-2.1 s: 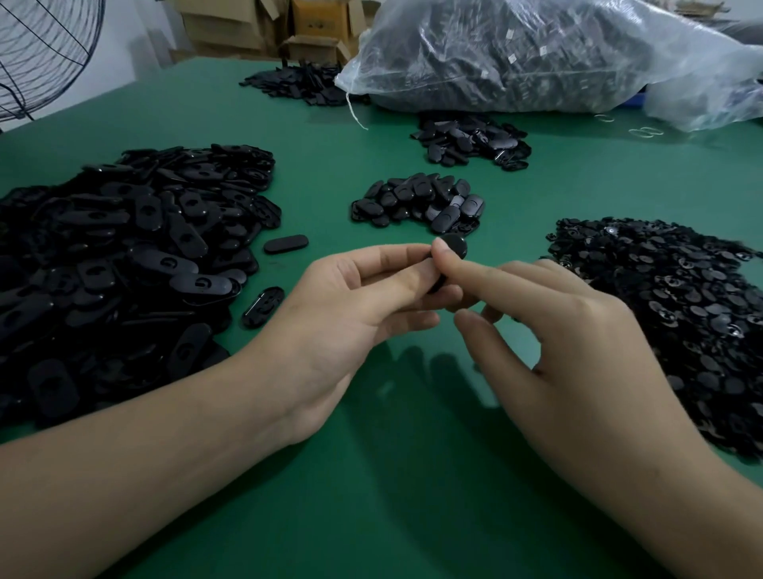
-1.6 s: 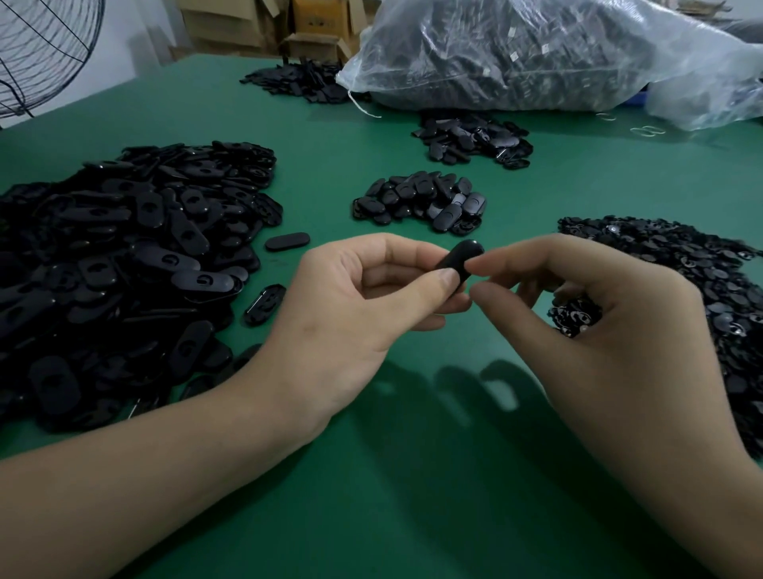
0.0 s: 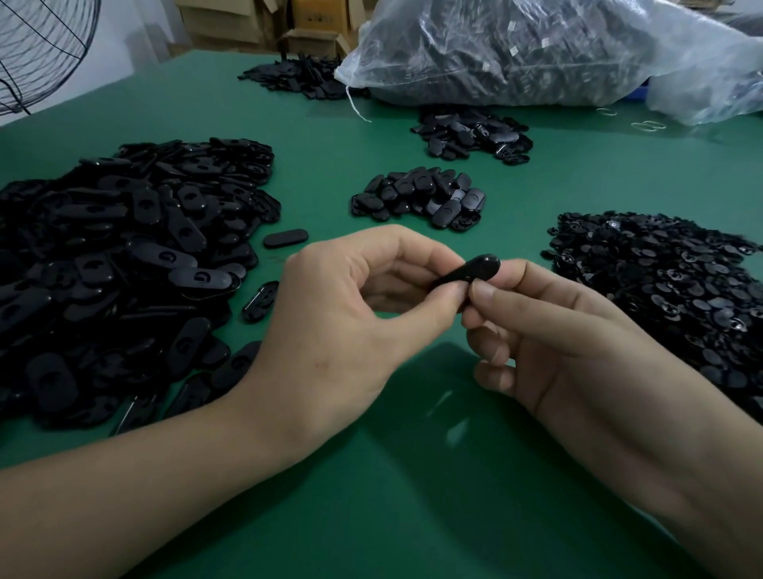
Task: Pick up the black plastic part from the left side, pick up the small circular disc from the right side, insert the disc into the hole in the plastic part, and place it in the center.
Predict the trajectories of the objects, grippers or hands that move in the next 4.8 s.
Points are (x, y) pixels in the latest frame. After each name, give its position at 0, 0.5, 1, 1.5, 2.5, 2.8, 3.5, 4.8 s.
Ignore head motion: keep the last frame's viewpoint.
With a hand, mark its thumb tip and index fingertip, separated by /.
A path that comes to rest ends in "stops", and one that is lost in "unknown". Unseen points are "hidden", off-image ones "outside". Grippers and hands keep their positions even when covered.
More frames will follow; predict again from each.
black oval plastic part: (467, 272) (469, 276) (469, 286) (465, 283) (440, 201) hidden hidden hidden
black oval plastic part: (261, 301) (261, 301) (261, 301) (261, 301) (261, 301) (261, 301) (261, 301) (452, 317)
left hand: (460, 292)/(470, 272) (454, 291)/(465, 276) (453, 280)/(457, 270) (455, 285)/(464, 283) (454, 229)/(450, 185) (433, 185)/(420, 158) (290, 302)/(269, 271) (442, 301)/(451, 286)
right hand: (476, 305)/(464, 292) (467, 317)/(472, 292) (494, 318)/(481, 287) (473, 319)/(491, 293) (479, 286)/(484, 297) (475, 301)/(482, 316) (514, 284)/(506, 282) (485, 296)/(508, 301)

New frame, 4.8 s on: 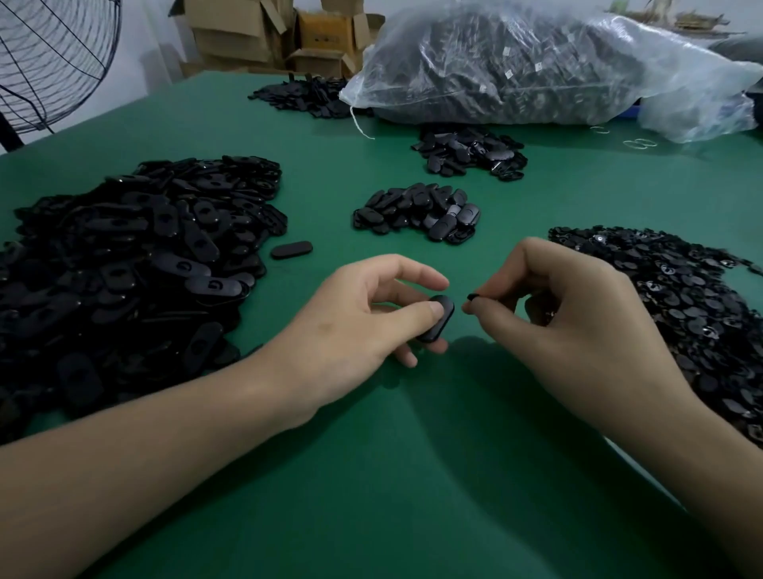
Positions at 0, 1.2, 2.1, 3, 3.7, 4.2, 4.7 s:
black oval plastic part: (435, 319) (426, 315) (445, 294) (444, 288) (440, 285) (430, 276) (440, 282)
small black disc: (472, 296) (457, 301) (485, 278) (465, 286) hidden hidden hidden
left hand: (434, 308)/(443, 294) (441, 299)/(450, 308) (452, 323)/(463, 259) (449, 317)/(454, 272) (448, 314)/(452, 272) (439, 284)/(449, 264) (452, 305)/(461, 281)
right hand: (473, 303)/(493, 308) (482, 285)/(474, 287) (500, 290)/(496, 280) (475, 301)/(464, 289) (470, 298)/(461, 297) (463, 303)/(442, 276) (454, 303)/(458, 297)

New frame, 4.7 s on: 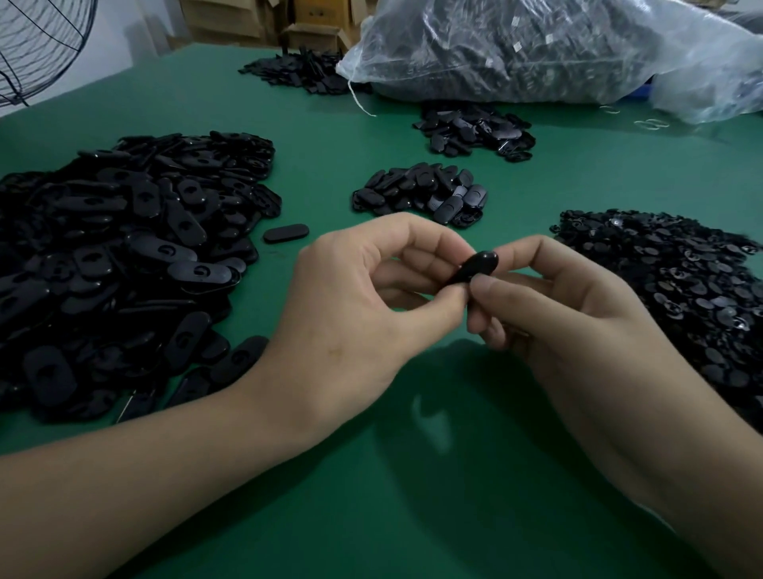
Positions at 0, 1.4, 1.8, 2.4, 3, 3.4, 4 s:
black oval plastic part: (471, 269) (475, 282) (494, 297) (475, 277) (477, 279) (476, 283) (472, 286)
right hand: (470, 292)/(473, 286) (479, 312)/(491, 294) (478, 332)/(487, 298) (488, 314)/(501, 291) (479, 318)/(485, 290) (488, 314)/(486, 294) (487, 317)/(491, 293)

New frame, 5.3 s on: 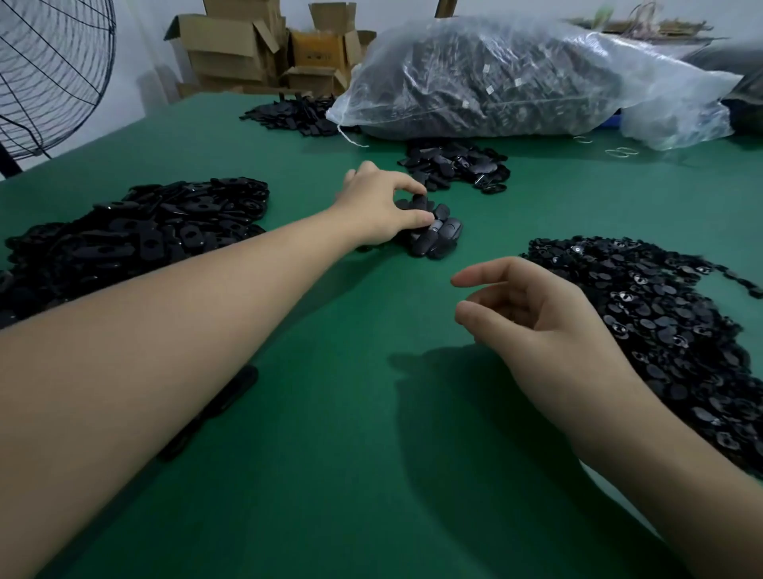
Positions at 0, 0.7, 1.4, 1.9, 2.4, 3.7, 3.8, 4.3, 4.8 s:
black oval plastic part: hidden hidden (312, 208) (435, 308) (424, 323) (413, 308) (416, 310) (418, 312) (414, 304)
small black disc: hidden hidden hidden hidden hidden (485, 298) (485, 298) (460, 304) (424, 313)
left hand: (437, 215)/(427, 190) (242, 220)/(269, 212) (305, 207)/(309, 214) (423, 312)/(428, 316) (407, 328)/(418, 333) (397, 316)/(410, 321) (400, 318)/(413, 322) (400, 320)/(414, 321) (402, 324)/(411, 314)
right hand: (457, 305)/(453, 287) (474, 305)/(467, 291) (484, 298)/(474, 288) (509, 314)/(522, 294) (513, 291)/(512, 290) (520, 285)/(510, 278) (502, 291)/(502, 276) (478, 310)/(479, 305) (429, 327)/(434, 317)

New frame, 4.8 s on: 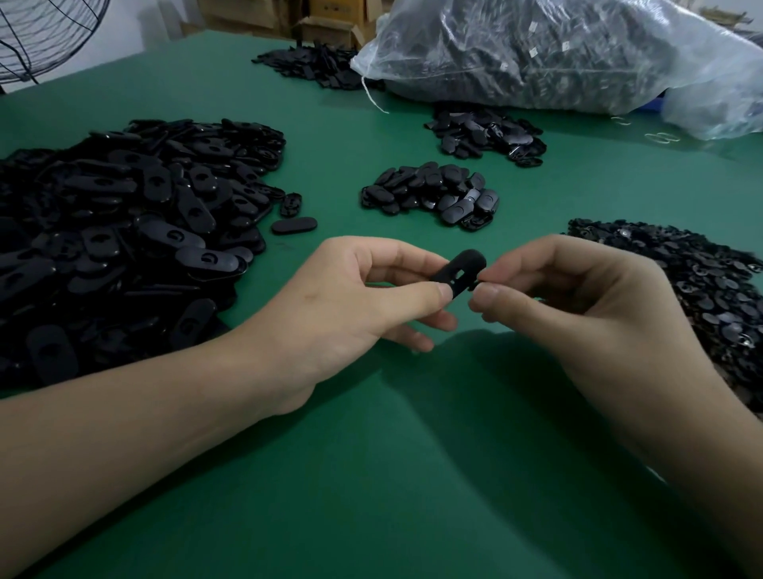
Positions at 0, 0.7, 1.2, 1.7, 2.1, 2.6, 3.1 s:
black oval plastic part: (458, 275) (467, 270) (458, 271) (458, 268) (453, 261) (461, 271) (468, 289)
left hand: (441, 296)/(453, 286) (459, 295)/(464, 289) (454, 301)/(460, 292) (452, 295)/(459, 289) (440, 282)/(452, 273) (440, 299)/(451, 275) (456, 321)/(463, 306)
right hand: (481, 301)/(486, 291) (469, 304)/(475, 298) (467, 304)/(470, 305) (485, 284)/(476, 295) (490, 288)/(472, 300) (490, 290)/(487, 296) (490, 290)/(490, 295)

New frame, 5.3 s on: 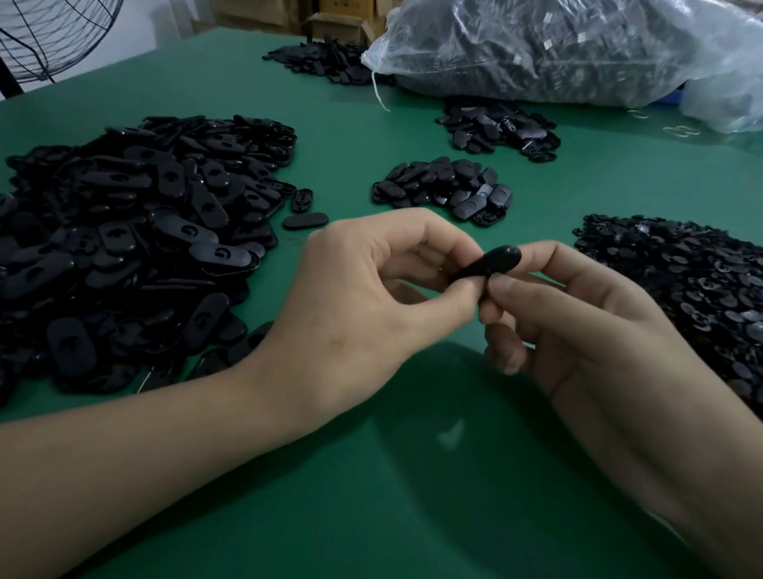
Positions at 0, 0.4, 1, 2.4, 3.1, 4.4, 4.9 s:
black oval plastic part: (488, 264) (489, 276) (486, 286) hidden hidden hidden hidden
black oval plastic part: (302, 201) (302, 201) (302, 201) hidden (305, 203) (493, 259) (460, 254)
left hand: (471, 289)/(480, 276) (468, 270)/(473, 266) (471, 276)/(477, 281) (469, 156)/(442, 135) (308, 207)/(304, 191) (473, 276)/(479, 271) (456, 261)/(460, 261)
right hand: (495, 301)/(487, 290) (504, 311)/(493, 282) (493, 327)/(496, 291) (529, 254)/(523, 250) (574, 230)/(537, 258) (547, 247)/(522, 260) (585, 271)/(573, 265)

